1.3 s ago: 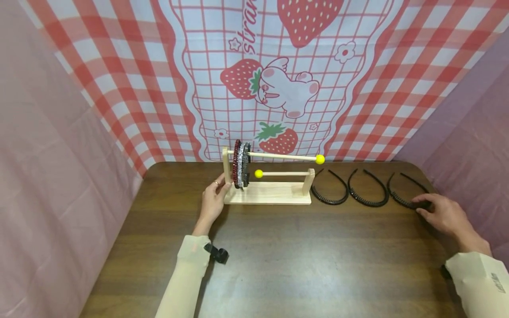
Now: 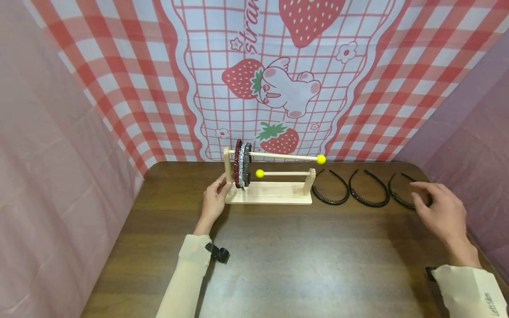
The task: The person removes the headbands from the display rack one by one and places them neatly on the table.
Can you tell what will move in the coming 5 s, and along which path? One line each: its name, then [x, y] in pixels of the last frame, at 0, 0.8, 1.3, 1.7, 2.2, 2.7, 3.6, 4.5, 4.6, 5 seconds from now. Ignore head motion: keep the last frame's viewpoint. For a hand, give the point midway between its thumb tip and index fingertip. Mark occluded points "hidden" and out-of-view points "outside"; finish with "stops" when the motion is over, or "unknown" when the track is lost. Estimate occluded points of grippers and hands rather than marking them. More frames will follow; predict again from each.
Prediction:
right hand: [416, 189] [384, 185] [359, 186] [339, 185] [323, 185] [310, 179] [289, 175] [274, 172] [272, 172] [265, 171]

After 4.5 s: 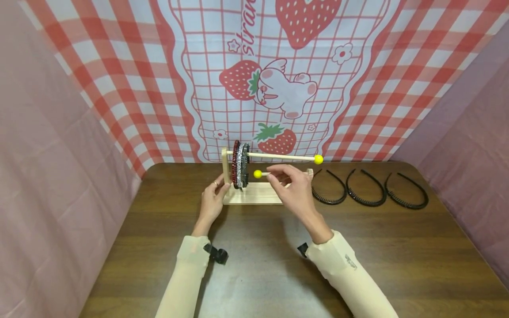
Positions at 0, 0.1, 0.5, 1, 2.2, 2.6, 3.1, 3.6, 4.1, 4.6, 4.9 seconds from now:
dark gray rhinestone headband: [244, 166] [244, 166] [244, 166] [244, 166] [244, 166] [245, 166] [245, 166] [247, 166] [248, 165] [254, 165] [257, 164]
right hand: [272, 172] [270, 172] [262, 172] [258, 170] [251, 165] [249, 165] [248, 165] [249, 165] [252, 161] [259, 157] [262, 155]

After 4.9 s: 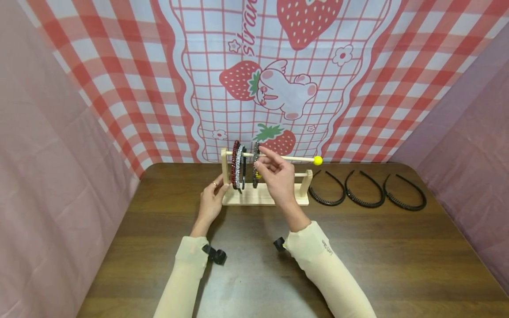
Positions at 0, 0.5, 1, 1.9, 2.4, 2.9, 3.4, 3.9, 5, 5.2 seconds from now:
dark gray rhinestone headband: [256, 164] [259, 163] [263, 161] [269, 159] [276, 157] [285, 154] [295, 152] [306, 151] [332, 150] [335, 153]
right hand: [262, 155] [266, 152] [270, 148] [277, 145] [284, 143] [293, 141] [304, 139] [316, 137] [342, 138] [345, 141]

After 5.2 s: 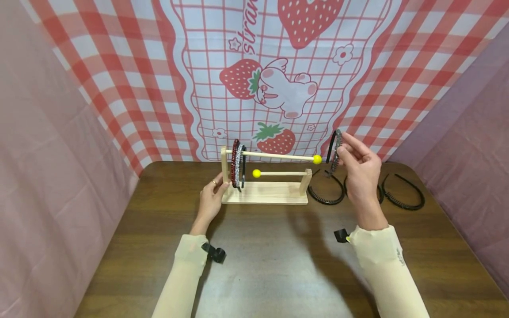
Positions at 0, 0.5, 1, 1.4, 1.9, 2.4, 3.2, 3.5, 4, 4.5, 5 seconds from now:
dark gray rhinestone headband: [335, 152] [339, 157] [338, 171] [338, 180] [335, 188] [336, 200] [339, 216] [338, 222] [336, 228] stops
right hand: [344, 140] [346, 151] [343, 173] [344, 187] [345, 200] [346, 214] [349, 233] [349, 238] [349, 246] stops

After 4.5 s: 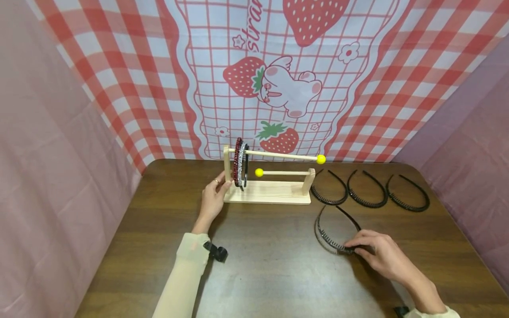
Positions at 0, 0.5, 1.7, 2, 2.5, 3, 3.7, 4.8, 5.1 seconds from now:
right hand: [352, 249] [354, 250] [348, 228] [350, 219] [349, 208] [341, 200] [316, 187] [284, 174] [278, 172]

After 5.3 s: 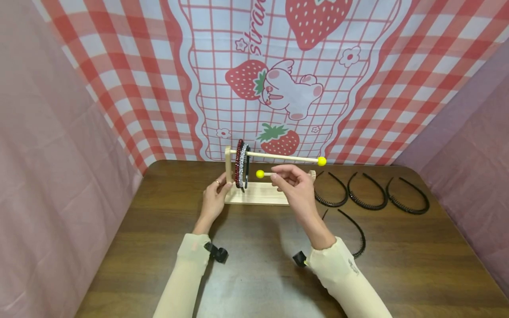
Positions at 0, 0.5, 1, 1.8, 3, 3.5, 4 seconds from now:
right hand: [277, 172] [271, 167] [264, 165] [253, 164] stops

